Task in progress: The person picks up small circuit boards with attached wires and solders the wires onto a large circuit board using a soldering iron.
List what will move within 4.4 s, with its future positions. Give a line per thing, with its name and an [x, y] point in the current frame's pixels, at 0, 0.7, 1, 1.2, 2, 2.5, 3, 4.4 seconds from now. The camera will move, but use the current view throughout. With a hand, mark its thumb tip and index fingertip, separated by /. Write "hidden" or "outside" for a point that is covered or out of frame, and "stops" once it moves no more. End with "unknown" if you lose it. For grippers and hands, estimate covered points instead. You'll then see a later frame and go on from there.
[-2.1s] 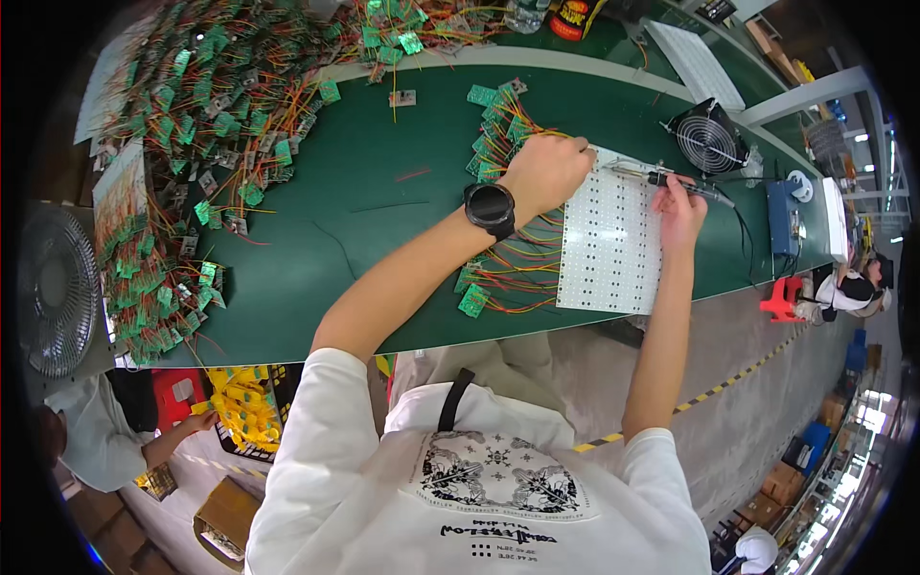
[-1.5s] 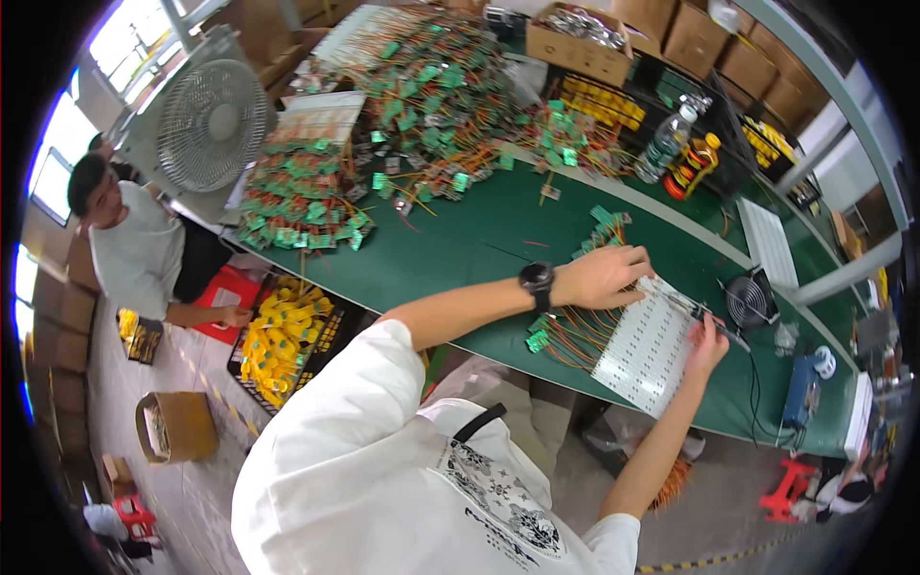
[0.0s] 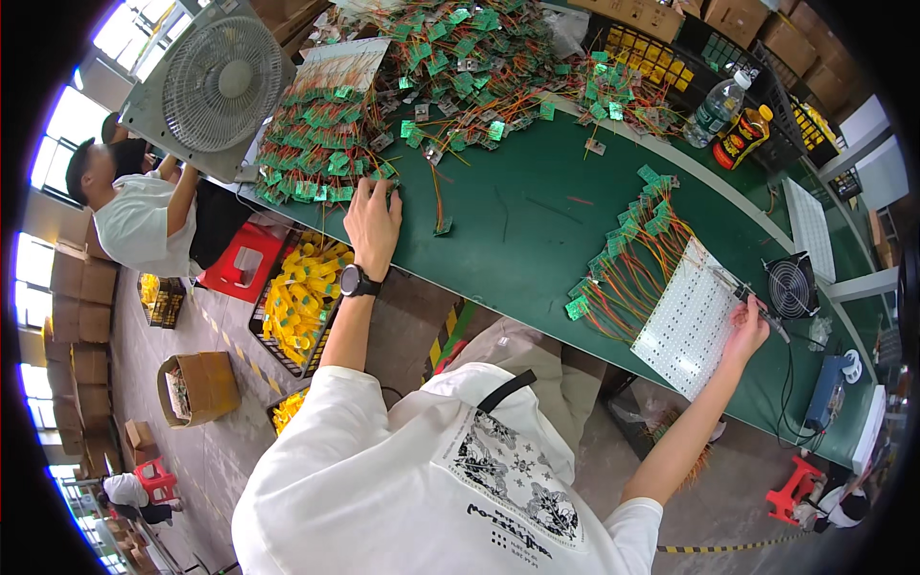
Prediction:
small green circuit board with wires: [443, 227] [443, 227] [443, 227] [443, 227] [443, 249] [581, 246] hidden hidden
left hand: [399, 190]/[388, 184] [387, 180]/[390, 165] [409, 167]/[406, 151] [455, 164]/[451, 140] [441, 234]/[438, 224] [591, 229]/[600, 217] [719, 250]/[715, 256] [688, 262]/[688, 259]
right hand: [753, 295]/[750, 296] [753, 295]/[750, 296] [753, 296]/[751, 297] [754, 297]/[751, 297] [761, 302]/[759, 300] [766, 308]/[763, 308] [759, 307]/[757, 305] [748, 307]/[746, 303]

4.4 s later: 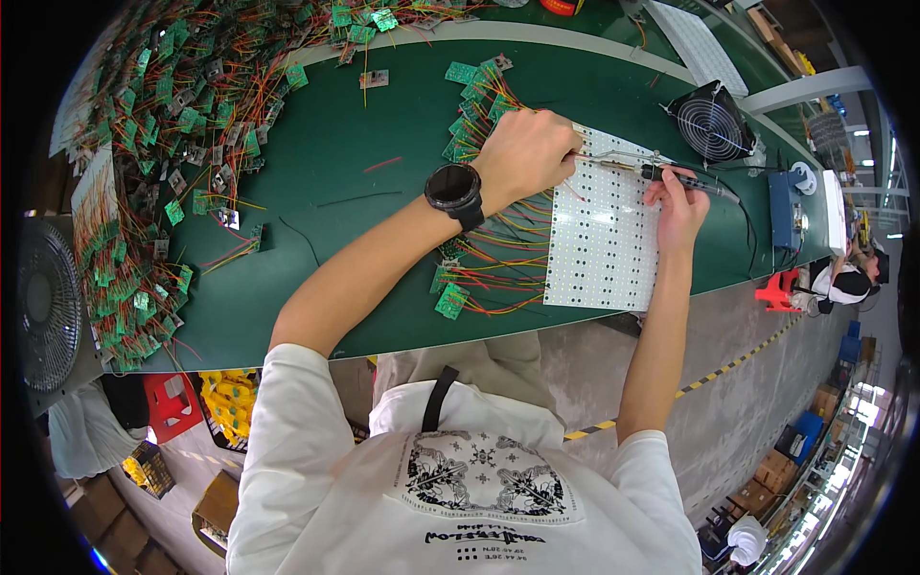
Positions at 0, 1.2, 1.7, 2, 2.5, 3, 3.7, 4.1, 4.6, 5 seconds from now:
small green circuit board with wires: [256, 237] [256, 237] [256, 237] [256, 237] [256, 237] [256, 237] [256, 237] [256, 228] [270, 229] [293, 277]
left hand: [566, 155]/[565, 150] [602, 168]/[584, 162] [581, 170]/[572, 165] [579, 168]/[574, 159] [576, 167]/[568, 161] [577, 167]/[568, 161] [394, 201]/[374, 201] [252, 233]/[246, 268] [265, 227]/[253, 239] [270, 254]/[267, 248]

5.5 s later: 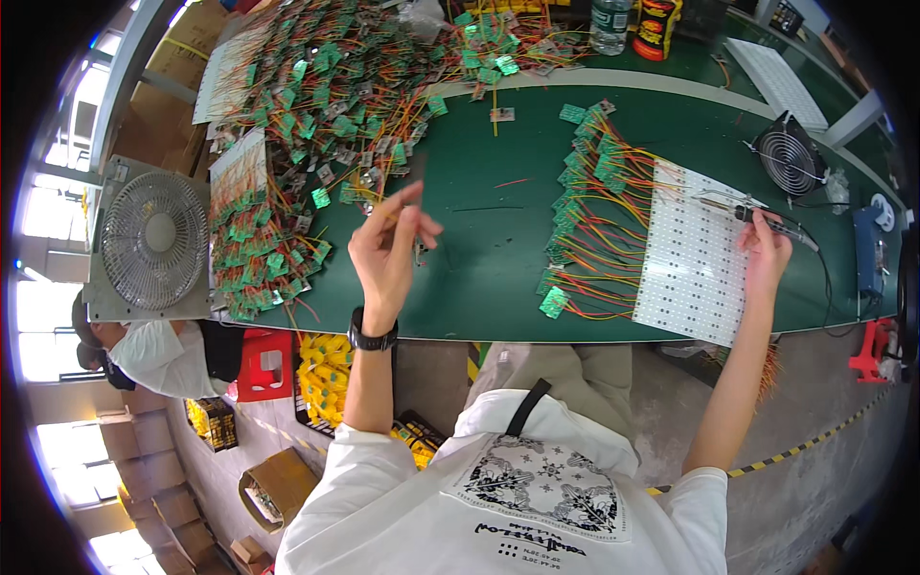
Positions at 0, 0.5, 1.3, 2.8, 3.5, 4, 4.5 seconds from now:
left hand: [409, 206]/[421, 194] [677, 177]/[682, 171] [687, 181]/[679, 194] [659, 208]/[660, 203] [659, 207]/[658, 202] [674, 201]/[669, 192] [689, 220]/[674, 220]

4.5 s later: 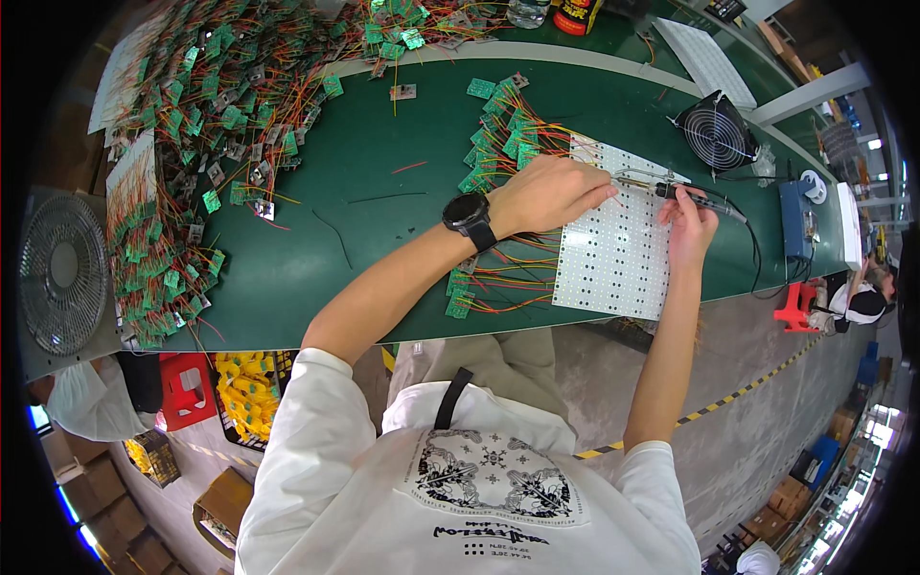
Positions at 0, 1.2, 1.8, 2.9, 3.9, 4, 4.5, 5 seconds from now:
small green circuit board with wires: [237, 193] [237, 193] [237, 193] [237, 193] [270, 200] [267, 208] [312, 215] [434, 223]
left hand: [610, 196]/[593, 196] [591, 189]/[585, 183] [590, 188]/[584, 183] [267, 198]/[247, 212] [252, 193]/[266, 188] [252, 199]/[261, 195] [290, 204]/[297, 191] [425, 188]/[433, 175]

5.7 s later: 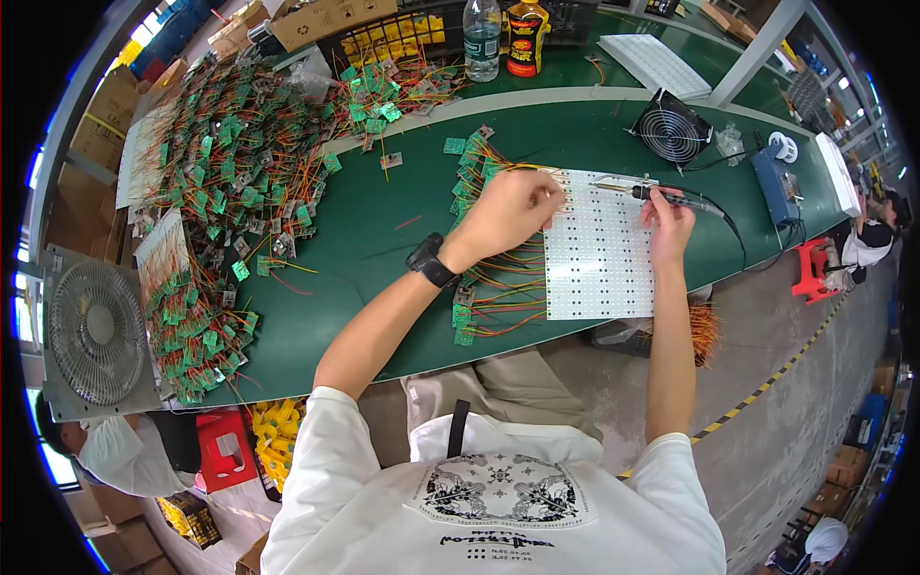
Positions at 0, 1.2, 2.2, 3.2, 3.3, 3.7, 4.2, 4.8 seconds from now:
soldering iron: [650, 193] hidden [648, 212] stops
left hand: [558, 200]/[556, 204] [554, 220]/[552, 218] [562, 212]/[558, 207] [557, 221]/[555, 218] [557, 221]/[555, 218] [558, 221]/[556, 218] [507, 215]/[503, 195] [272, 273]/[266, 257]

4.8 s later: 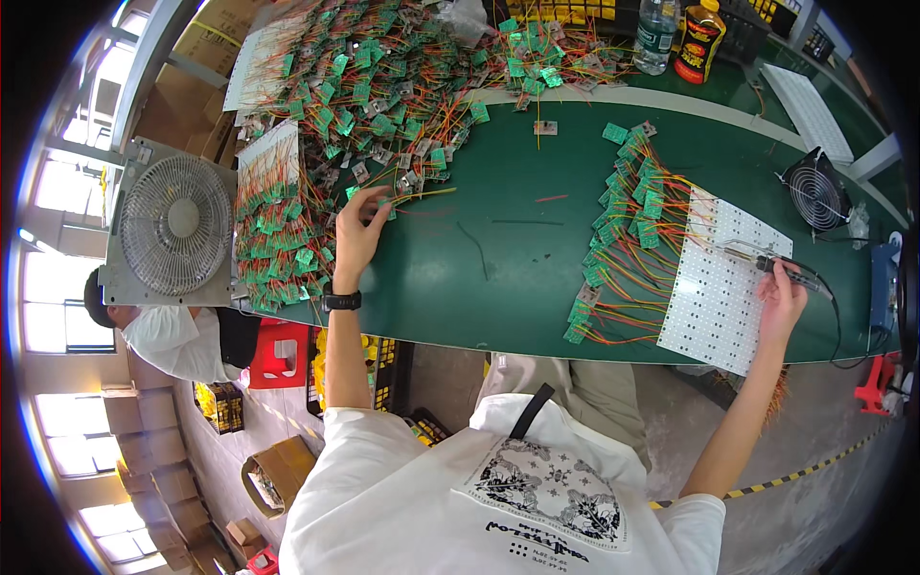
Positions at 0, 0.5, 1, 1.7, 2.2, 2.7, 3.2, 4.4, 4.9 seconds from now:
soldering iron: [770, 266] [782, 266] [792, 262] [765, 276] stops
small green circuit board with wires: [387, 210] [395, 251] hidden hidden hidden hidden hidden hidden hidden
left hand: [389, 206]/[386, 189] [395, 239]/[397, 239] [683, 257]/[685, 249] [690, 257]/[689, 252] unknown
right hand: [781, 264]/[776, 258] [789, 267]/[788, 260] [799, 265]/[798, 260] [770, 275]/[768, 270] stops

